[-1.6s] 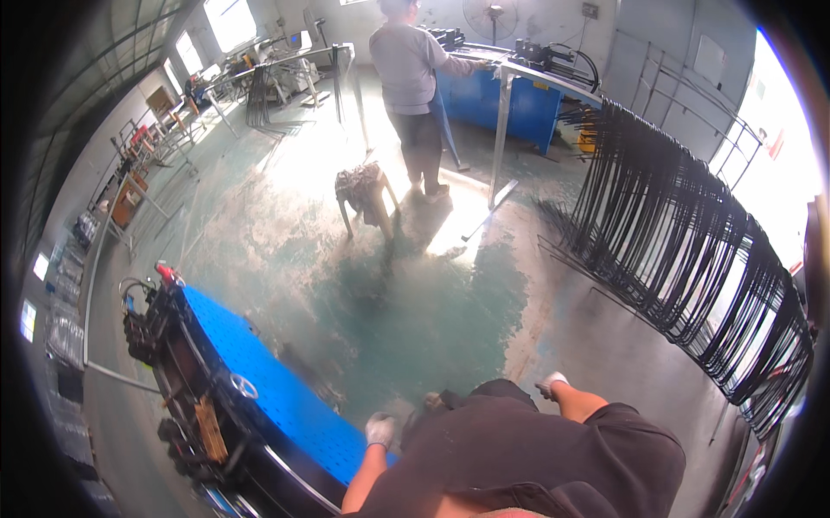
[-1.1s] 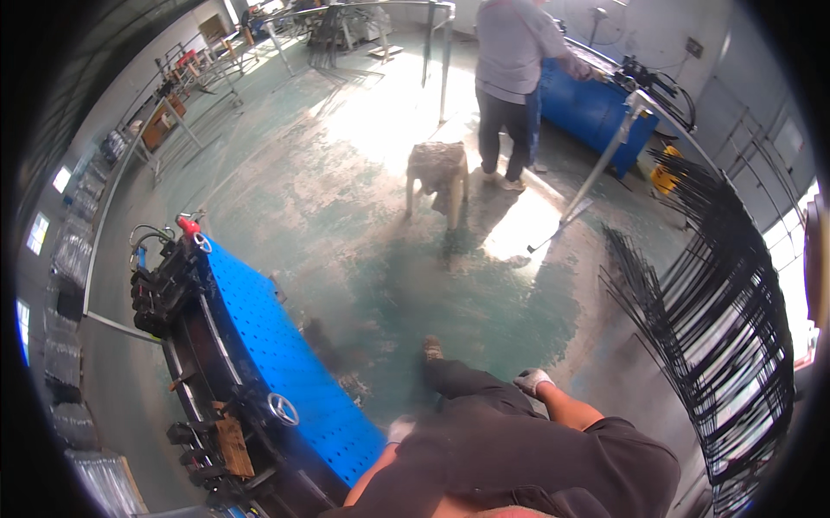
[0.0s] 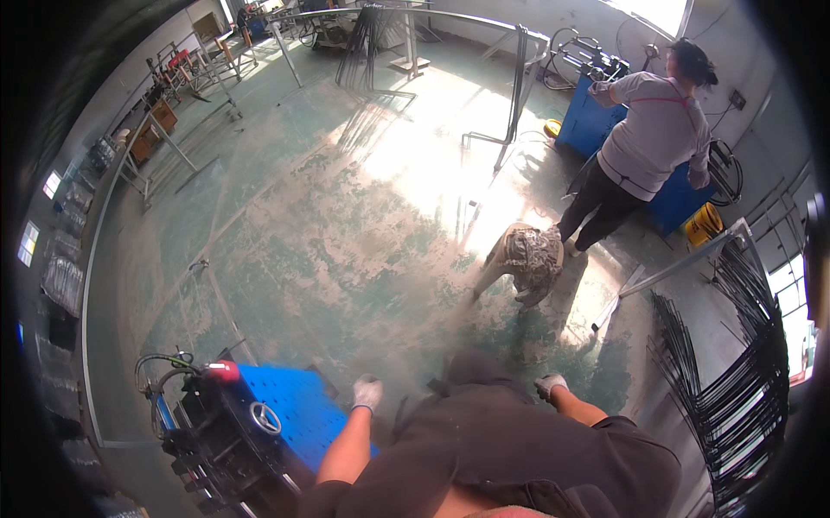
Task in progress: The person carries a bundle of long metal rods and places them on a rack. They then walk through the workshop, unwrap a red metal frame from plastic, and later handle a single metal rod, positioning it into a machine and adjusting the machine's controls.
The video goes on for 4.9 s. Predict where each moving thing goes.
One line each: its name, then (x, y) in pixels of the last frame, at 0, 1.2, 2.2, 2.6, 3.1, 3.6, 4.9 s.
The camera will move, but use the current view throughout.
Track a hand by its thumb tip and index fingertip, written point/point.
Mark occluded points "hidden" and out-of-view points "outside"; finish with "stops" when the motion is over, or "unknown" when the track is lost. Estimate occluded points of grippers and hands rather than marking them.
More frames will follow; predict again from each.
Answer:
bundle of bent metal rods: (359, 49) (359, 49) (359, 49) (374, 42) (399, 36) (455, 44) (487, 41)
left hand: (381, 382)/(383, 379) (315, 161)/(316, 164) (350, 32)/(349, 36) (369, 22)/(376, 27) (398, 26)/(405, 29) (446, 40)/(449, 42) (347, 90)/(346, 95)
right hand: (534, 382)/(535, 388) (447, 238)/(448, 248) (434, 141)/(435, 150) (364, 163)/(360, 175) (431, 102)/(433, 110) (380, 184)/(376, 189) (438, 115)/(439, 120)

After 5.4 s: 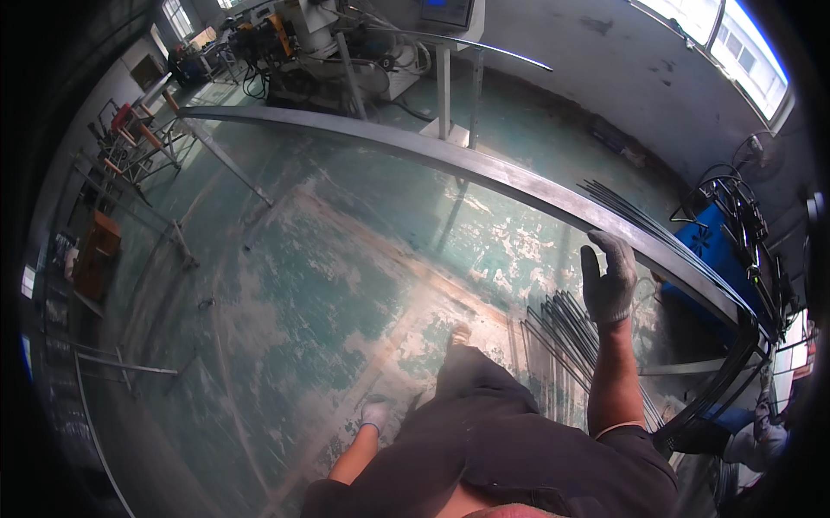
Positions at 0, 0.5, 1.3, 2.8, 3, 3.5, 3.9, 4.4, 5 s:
left hand: (391, 401)/(390, 400) (332, 343)/(331, 347) (237, 309)/(239, 315) (184, 216)/(187, 218) (194, 203)/(197, 207) (230, 131)/(233, 134) (255, 107)/(260, 110) (299, 64)/(302, 66) (354, 35)/(360, 31)
right hand: (588, 249)/(593, 235) (447, 165)/(468, 157) (269, 115)/(282, 104) (210, 102)/(214, 106) (210, 108)/(215, 110) (206, 110)/(206, 116) (201, 120)/(206, 110) (202, 124)/(201, 122) (182, 147)/(173, 153)

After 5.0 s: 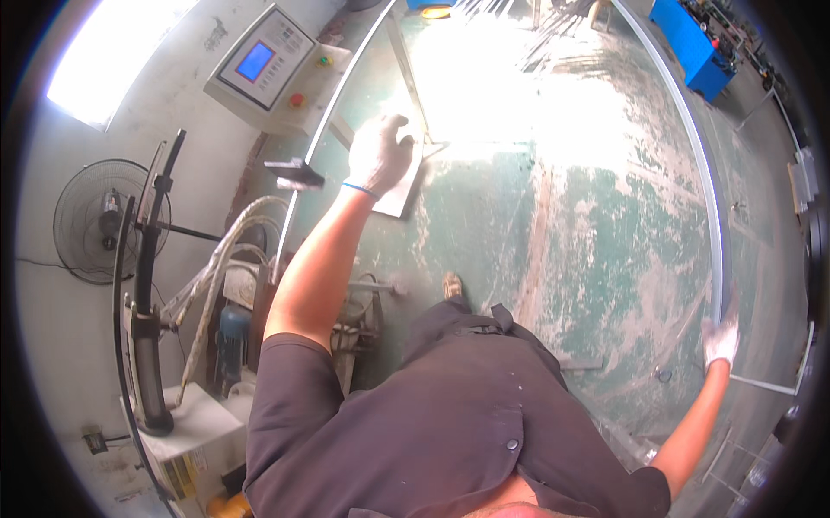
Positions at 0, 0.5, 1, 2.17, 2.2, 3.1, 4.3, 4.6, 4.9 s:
left hand: (408, 136)/(403, 123) (344, 116)/(337, 110) (336, 153)/(335, 155) (341, 130)/(340, 136) (342, 131)/(341, 137) (337, 126)/(334, 128) (340, 127)/(336, 129) stops
right hand: (712, 323)/(735, 284) (637, 196)/(657, 183) (409, 43)/(398, 25) (279, 37)/(255, 23) (279, 37)/(255, 23) (282, 37)/(253, 21) (277, 30)/(256, 23) (279, 38)/(251, 25) (273, 48)/(248, 24)

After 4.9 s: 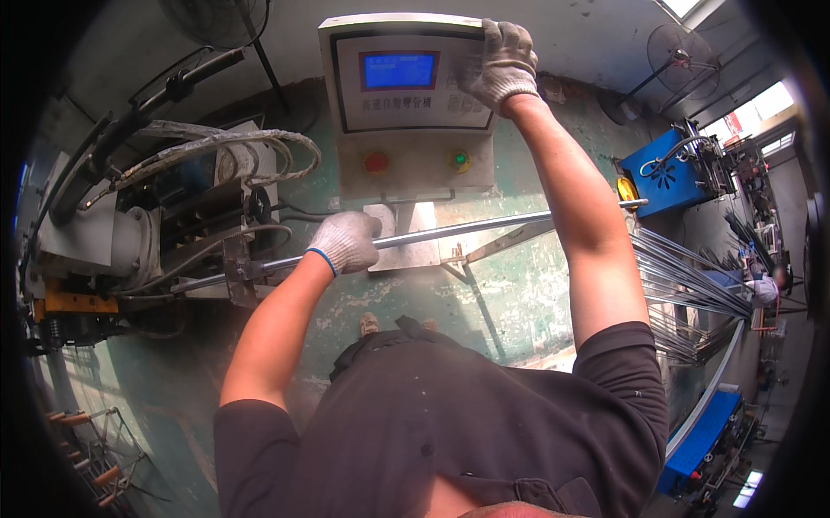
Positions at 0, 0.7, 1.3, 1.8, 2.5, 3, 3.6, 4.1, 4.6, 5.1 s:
right hand: (462, 74)/(485, 17) (466, 75)/(489, 17) (458, 73)/(485, 19) (467, 72)/(483, 19) (480, 70)/(486, 19) (489, 71)/(494, 21) (487, 68)/(493, 20) (493, 62)/(491, 21) (492, 61)/(491, 21) (486, 70)/(492, 20)

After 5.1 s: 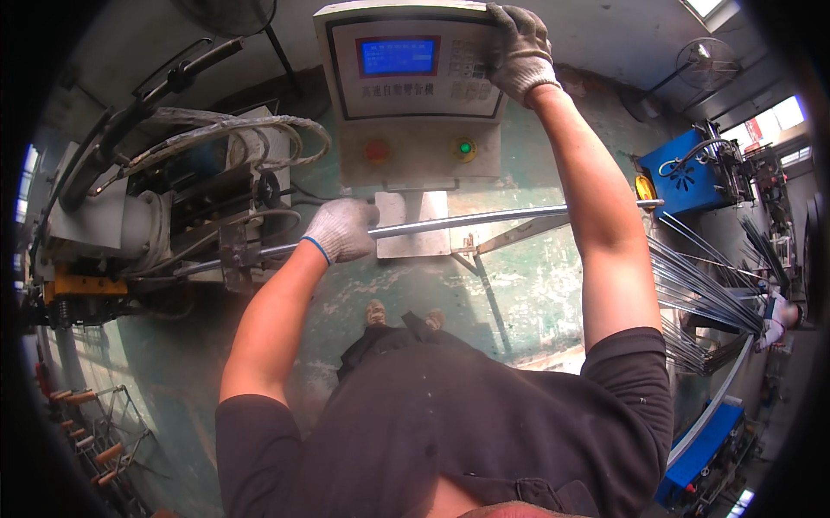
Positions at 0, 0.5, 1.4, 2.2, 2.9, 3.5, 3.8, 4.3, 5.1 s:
left hand: (360, 240)/(366, 226) (375, 230)/(370, 219) (318, 322)/(323, 318) (216, 333)/(217, 331) (182, 391)/(185, 391) (201, 434)/(206, 434) (168, 434)/(172, 435) (133, 395)/(138, 396) (74, 348)/(74, 345)
right hand: (492, 57)/(497, 6) (496, 53)/(494, 3) (222, 435)/(244, 424) (170, 429)/(185, 421) (137, 411)/(140, 404) (88, 362)/(87, 356) (48, 333)/(45, 330) (49, 324)/(48, 320) (51, 308)/(51, 304)

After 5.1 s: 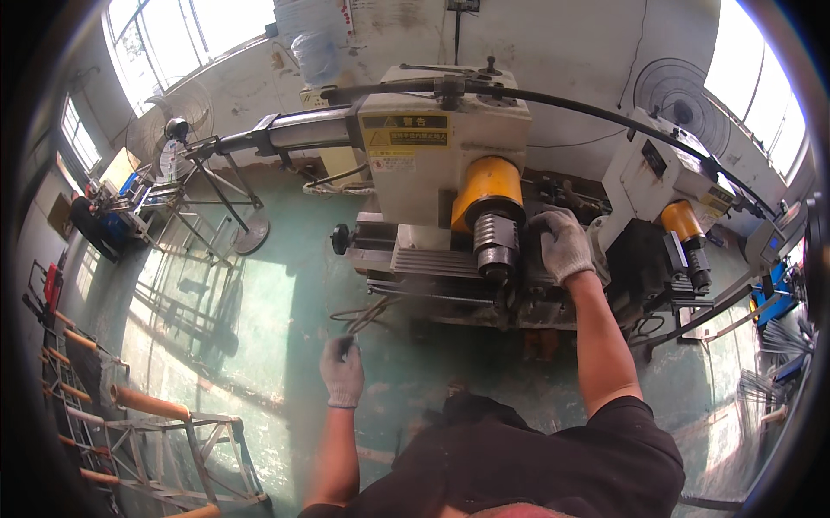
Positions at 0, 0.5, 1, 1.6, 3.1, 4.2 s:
metal wrench: hidden (471, 71) (451, 79) (484, 29) (501, 75) (452, 73)
left hand: (354, 347)/(351, 340) (407, 257)/(404, 260) (410, 262)/(406, 262) (413, 258)/(408, 262) (424, 250)/(418, 252) (421, 257)/(413, 256)
right hand: (544, 228)/(537, 219) (458, 67)/(457, 58) (450, 84)/(439, 81) outside/(467, 6) (519, 10)/(506, 32) (444, 28)/(441, 44)

